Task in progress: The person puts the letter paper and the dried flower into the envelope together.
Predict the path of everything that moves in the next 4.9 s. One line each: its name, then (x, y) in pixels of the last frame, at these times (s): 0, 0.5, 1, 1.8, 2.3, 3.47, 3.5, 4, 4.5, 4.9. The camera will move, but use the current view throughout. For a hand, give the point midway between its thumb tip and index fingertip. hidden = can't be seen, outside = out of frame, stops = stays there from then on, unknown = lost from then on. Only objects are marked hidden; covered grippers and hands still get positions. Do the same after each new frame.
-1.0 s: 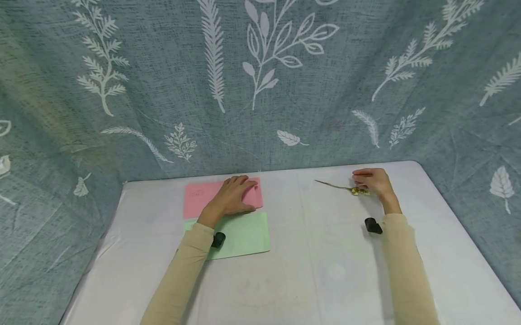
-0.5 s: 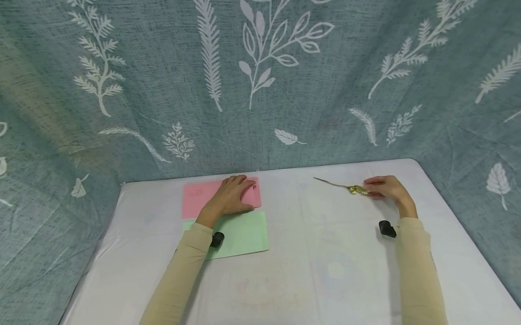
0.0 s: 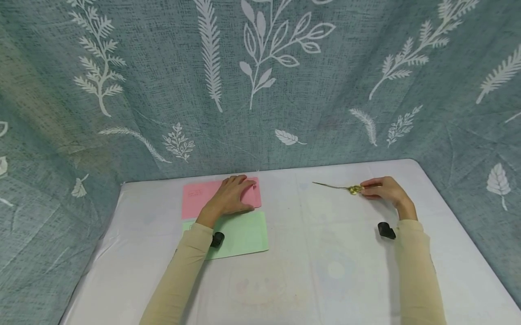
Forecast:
dried yellow flower with stem: (343, 188) (340, 189) (330, 187) (306, 184) (293, 183) (267, 187) (266, 188) (259, 192) stops
right hand: (348, 187) (347, 185) (337, 180) (314, 177) (302, 177) (276, 180) (275, 180) (264, 184) (260, 188) (257, 190)

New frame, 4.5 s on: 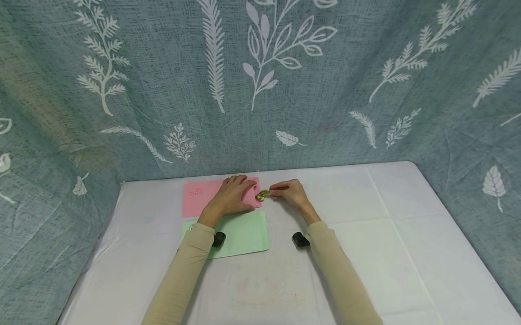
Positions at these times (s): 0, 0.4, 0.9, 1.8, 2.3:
right hand: (260, 189) (257, 191) (255, 192) (247, 193) (244, 193)

